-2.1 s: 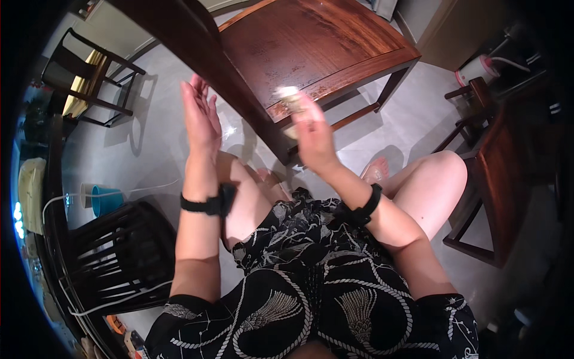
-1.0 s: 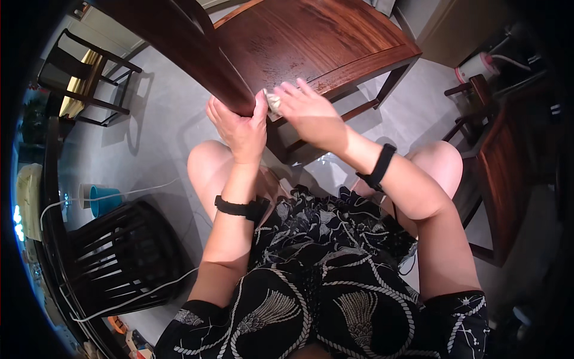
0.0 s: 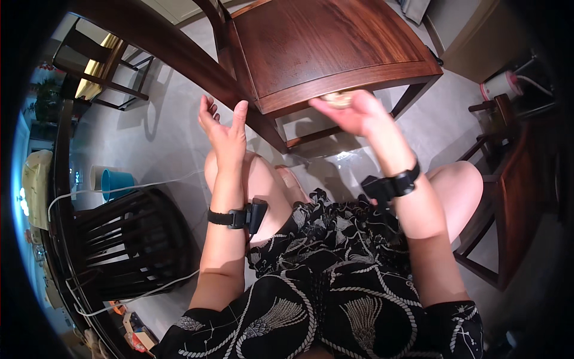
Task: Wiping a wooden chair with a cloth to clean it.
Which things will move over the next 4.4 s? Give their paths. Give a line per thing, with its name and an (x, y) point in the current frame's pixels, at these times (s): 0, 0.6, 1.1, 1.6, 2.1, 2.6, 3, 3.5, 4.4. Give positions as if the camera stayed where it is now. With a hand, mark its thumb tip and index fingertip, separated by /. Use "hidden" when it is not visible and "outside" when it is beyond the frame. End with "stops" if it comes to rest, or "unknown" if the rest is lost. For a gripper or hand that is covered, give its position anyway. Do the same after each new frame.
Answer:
dark wooden chair: (309, 45) (308, 56) (308, 60) (305, 63) (319, 58) (327, 57) (330, 54) (324, 59) (304, 62)
crumpled cream cloth: (337, 99) (372, 118) hidden hidden hidden hidden hidden hidden hidden
left hand: (245, 103)/(205, 97) (236, 80)/(202, 76) (236, 82)/(200, 79) (220, 84)/(194, 79) (215, 84)/(195, 82) (214, 84)/(188, 85) (215, 81)/(202, 83) (212, 82)/(201, 80) (224, 86)/(190, 83)
right hand: (338, 89)/(321, 88) (378, 110)/(370, 114) (291, 154)/(291, 136) (307, 158)/(303, 148) (336, 135)/(332, 128) (380, 127)/(382, 118) (388, 118)/(393, 117) (386, 116)/(387, 115) (338, 131)/(337, 128)

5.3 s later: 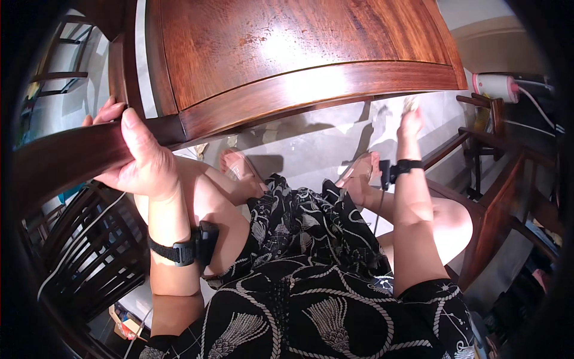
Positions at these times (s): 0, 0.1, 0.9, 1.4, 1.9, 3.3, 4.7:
dark wooden chair: (283, 36) (268, 33) (243, 58) (229, 100) (259, 144) stops
crumpled cream cloth: (411, 103) hidden hidden hidden (376, 143) (303, 144) (302, 177)
left hand: (133, 104)/(90, 112) (121, 121)/(81, 134) (79, 98)/(69, 108) (95, 116)/(91, 117) (213, 168)/(184, 149) (334, 193)/(339, 163) (250, 236)/(232, 233)
right hand: (428, 110)/(425, 102) (422, 79)/(420, 71) (377, 122)/(360, 111) (331, 138)/(316, 129) (385, 149)/(376, 143) (299, 150)/(298, 150) (322, 182)/(318, 180)

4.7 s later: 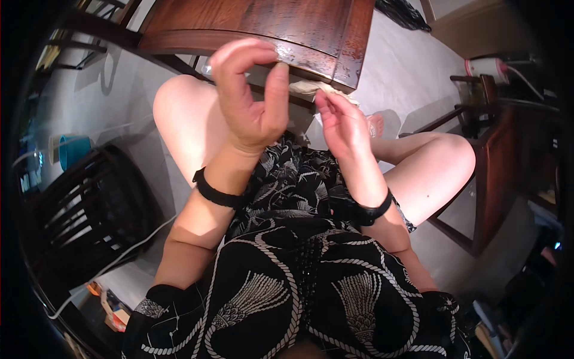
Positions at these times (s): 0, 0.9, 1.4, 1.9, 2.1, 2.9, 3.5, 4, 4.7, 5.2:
dark wooden chair: (269, 20) (269, 20) (269, 20) (269, 20) (269, 20) (269, 20) (269, 20) outside (284, 2) outside
crumpled cream cloth: (316, 89) (326, 91) hidden hidden hidden hidden outside outside outside (430, 46)
left hand: (280, 65)/(269, 48) (323, 96)/(325, 85) (320, 113)/(321, 97) (310, 109)/(310, 102) (300, 92)/(301, 89) unknown
right hand: (333, 94)/(330, 93) (394, 82)/(393, 75) (360, 95)/(357, 87) (358, 96)/(355, 88) (360, 90)/(359, 85) unknown

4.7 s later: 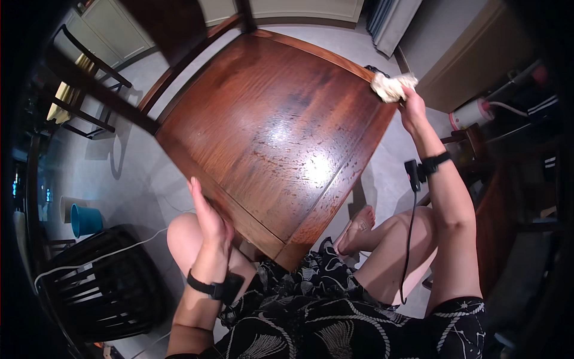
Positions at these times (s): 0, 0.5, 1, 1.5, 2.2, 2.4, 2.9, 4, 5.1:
dark wooden chair: (269, 130) (281, 118) (283, 105) (271, 121) (299, 132) stops
crumpled cream cloth: (392, 86) (411, 142) (396, 123) (377, 163) (472, 94) (497, 25) hidden hidden (370, 43)
left hand: (194, 181)/(211, 165) (188, 120)/(213, 119) (202, 140)/(193, 150) (183, 173)/(179, 173) (213, 188)/(182, 165) (185, 210)/(164, 153) (33, 234)/(83, 65) (269, 107)/(246, 77) (302, 131)/(284, 98)
right hand: (403, 86)/(395, 84) (423, 141)/(415, 136) (404, 122)/(398, 118) (394, 163)/(392, 157) (493, 97)/(481, 89) unknown

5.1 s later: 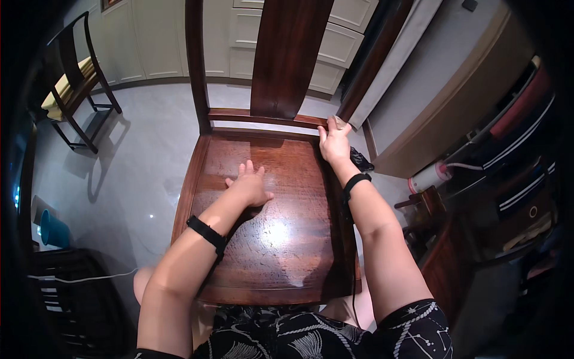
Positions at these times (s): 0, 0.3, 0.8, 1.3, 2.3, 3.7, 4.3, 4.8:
crumpled cream cloth: (339, 123) (342, 119) outside (291, 84) (264, 109) hidden outside outside
left hand: (274, 198)/(261, 167) (279, 199)/(265, 163) (271, 190)/(258, 161) (255, 179)/(232, 150) (251, 191)/(232, 155) stops
right hand: (319, 129)/(331, 118) (340, 132)/(337, 115) outside (262, 119)/(254, 89) (277, 110)/(251, 103) (270, 120)/(246, 111) outside outside

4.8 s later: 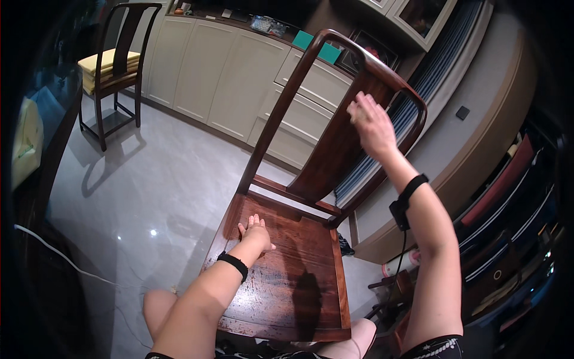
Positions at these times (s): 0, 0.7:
crumpled cream cloth: (357, 114) (525, 123)
right hand: (362, 124)/(353, 104) (534, 131)/(531, 120)

